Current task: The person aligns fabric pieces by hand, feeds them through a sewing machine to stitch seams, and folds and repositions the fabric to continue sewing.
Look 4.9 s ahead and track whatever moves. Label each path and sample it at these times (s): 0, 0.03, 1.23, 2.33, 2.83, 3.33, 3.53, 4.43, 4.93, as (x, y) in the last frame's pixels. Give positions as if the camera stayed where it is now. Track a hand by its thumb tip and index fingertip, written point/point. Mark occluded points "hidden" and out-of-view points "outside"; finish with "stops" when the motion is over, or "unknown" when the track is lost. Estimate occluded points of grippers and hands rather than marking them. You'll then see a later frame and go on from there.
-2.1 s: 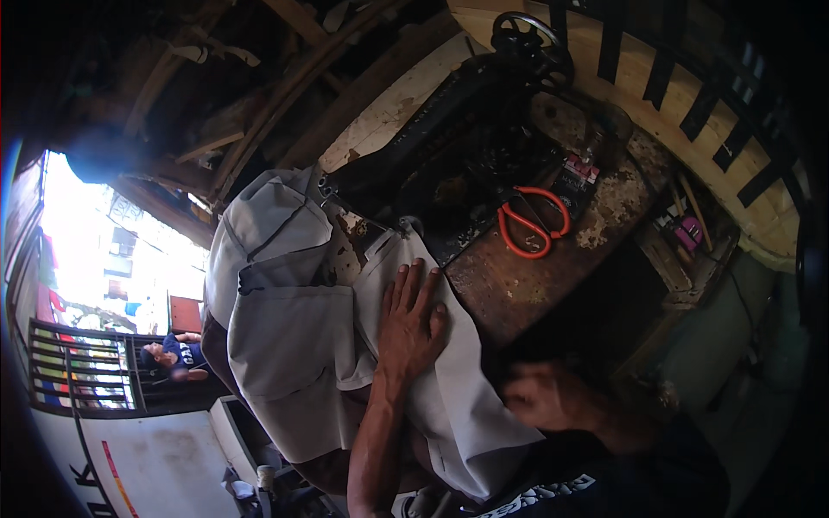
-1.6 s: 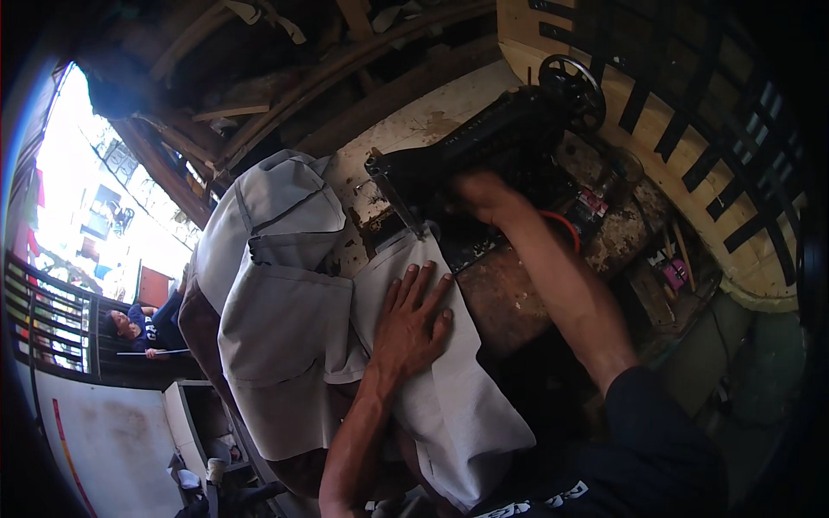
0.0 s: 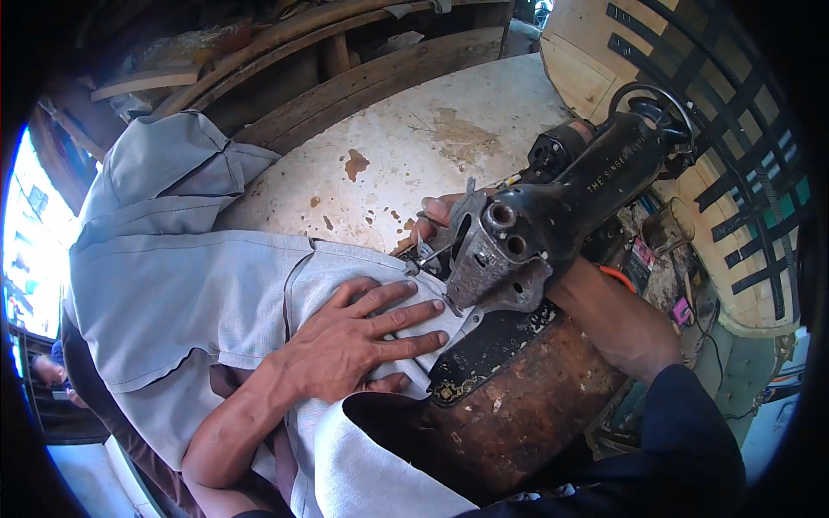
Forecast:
gray and brown fabric cover: (240, 311) (239, 311) (307, 423) (319, 419) (322, 423) (348, 437) (358, 442) (335, 442) (328, 421)
right hand: (458, 229)/(428, 217) (454, 233)/(425, 219) (435, 216)/(411, 203) (438, 256)/(421, 228) (438, 243)/(426, 219) (528, 427)/(506, 429) (512, 459)/(496, 450) (539, 453)/(516, 442) (535, 440)/(513, 429)

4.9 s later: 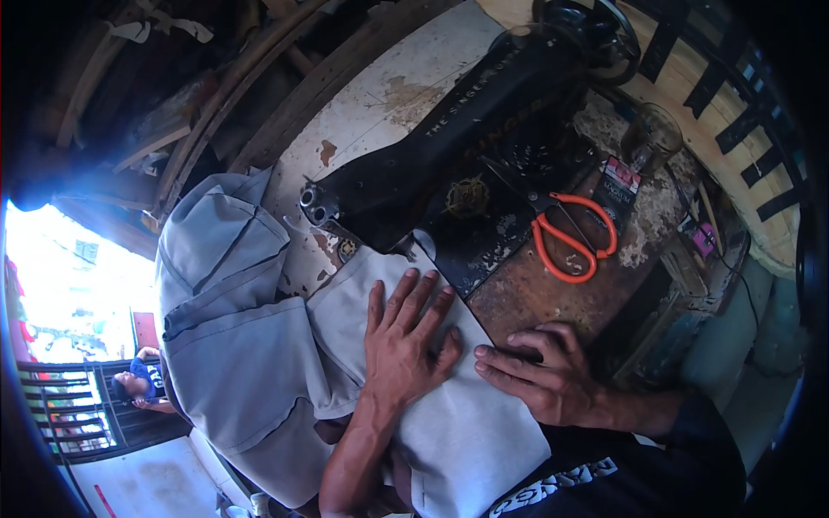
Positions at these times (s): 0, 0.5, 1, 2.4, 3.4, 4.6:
gray and brown fabric cover: (317, 356) (308, 338) (298, 327) (312, 367) (366, 404) (406, 424)
left hand: (450, 333)/(448, 289) (435, 318)/(432, 269) (427, 302)/(430, 270) (282, 434)/(237, 427) (204, 473)/(201, 448) (142, 478)/(141, 468)
right hand: (510, 381)/(486, 368) (497, 364)/(471, 349) (485, 344)/(457, 329) (496, 389)/(500, 363) (548, 438)/(547, 408) (543, 449)/(541, 410)

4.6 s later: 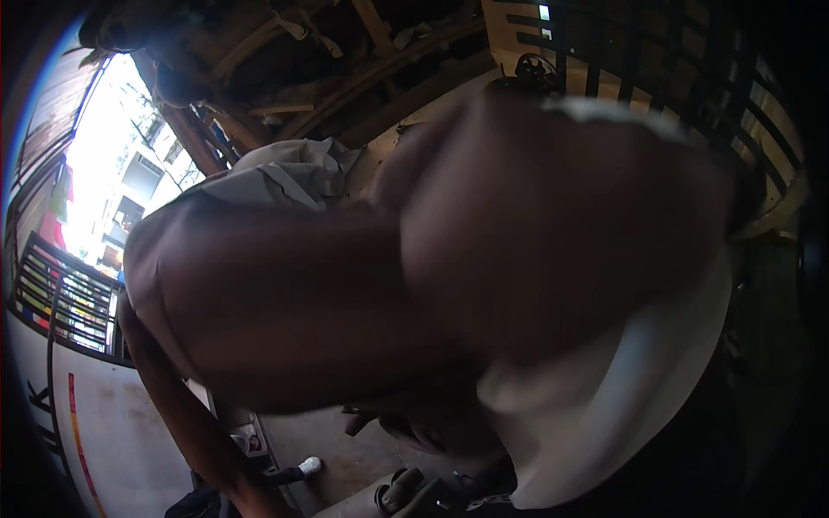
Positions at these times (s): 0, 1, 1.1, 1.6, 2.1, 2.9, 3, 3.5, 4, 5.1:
gray and brown fabric cover: (414, 285) (403, 271) (408, 267) (391, 274) (374, 290) (377, 279) (382, 270) (388, 274) stops
left hand: (164, 315)/(166, 313) (343, 325)/(332, 285) (422, 345)/(426, 287) (376, 357)/(377, 321) (359, 339)/(347, 307) (360, 337)/(369, 309) (370, 305)/(381, 279) (464, 272)/(465, 242) (466, 277)/(474, 250) (466, 289)/(481, 267)
right hand: (514, 344)/(515, 319) (568, 311)/(565, 293) (551, 373)/(534, 337) (529, 409)/(508, 402) (499, 341)/(505, 322) (499, 301)/(502, 305) (499, 302)/(503, 305) (502, 302)/(506, 308) (504, 305)/(505, 311) (507, 299)/(510, 303)

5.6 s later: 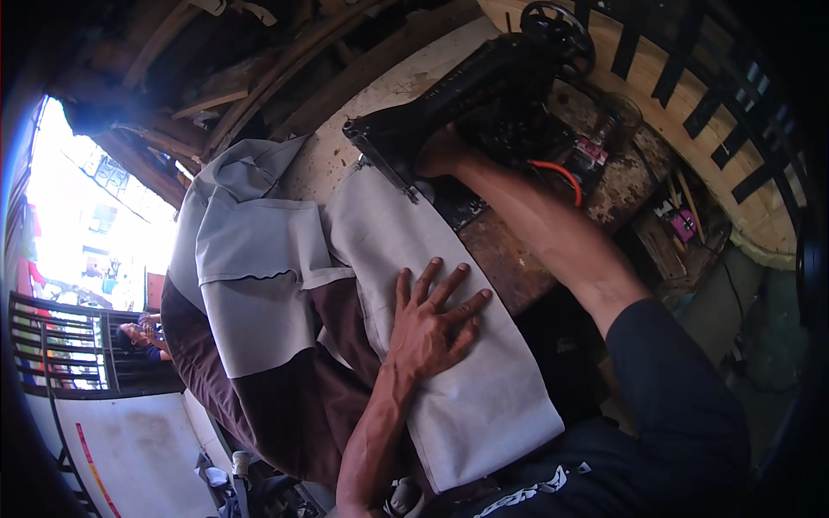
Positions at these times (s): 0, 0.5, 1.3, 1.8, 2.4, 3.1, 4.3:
gray and brown fabric cover: (343, 317) (340, 291) (330, 259) (325, 244) (321, 250) (356, 304) (354, 332)
left hand: (470, 323)/(489, 296) (463, 330)/(483, 300) (436, 288)/(454, 257) (423, 257)/(438, 228) (414, 251)/(429, 225) (382, 346)/(383, 312) (434, 468)/(429, 461)
right hand: (400, 152)/(401, 139) (373, 154)/(367, 132) (361, 143)/(360, 129) (354, 122)/(360, 111) (347, 119)/(352, 103) (496, 267)/(485, 256) (509, 412)/(504, 391)

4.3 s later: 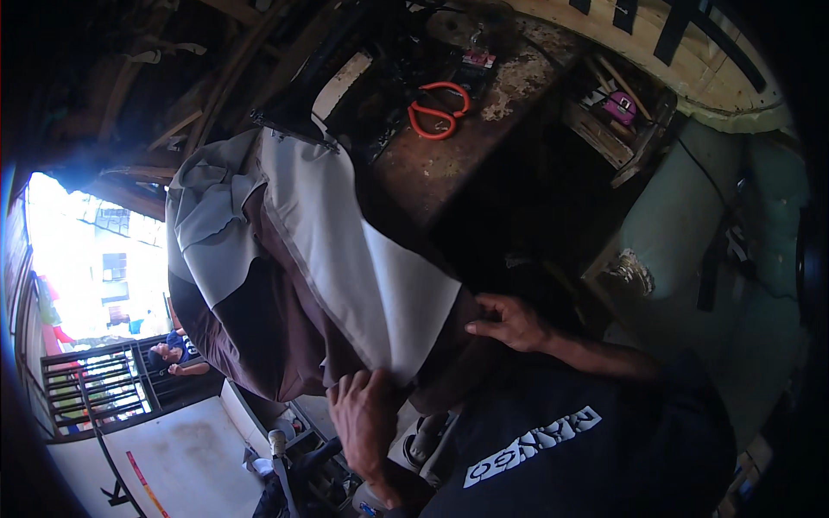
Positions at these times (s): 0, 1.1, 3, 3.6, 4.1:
gray and brown fabric cover: (304, 272) (299, 268) (306, 268) (309, 270) (303, 255)
left hand: (398, 391)/(391, 383) (313, 298)/(312, 306) (414, 250)/(395, 222) (415, 252)/(396, 222) (424, 251)/(408, 218)
right hand: (471, 329)/(466, 310) (435, 284)/(450, 282) (464, 317)/(481, 322) (466, 323)/(485, 317) (339, 131)/(348, 120)

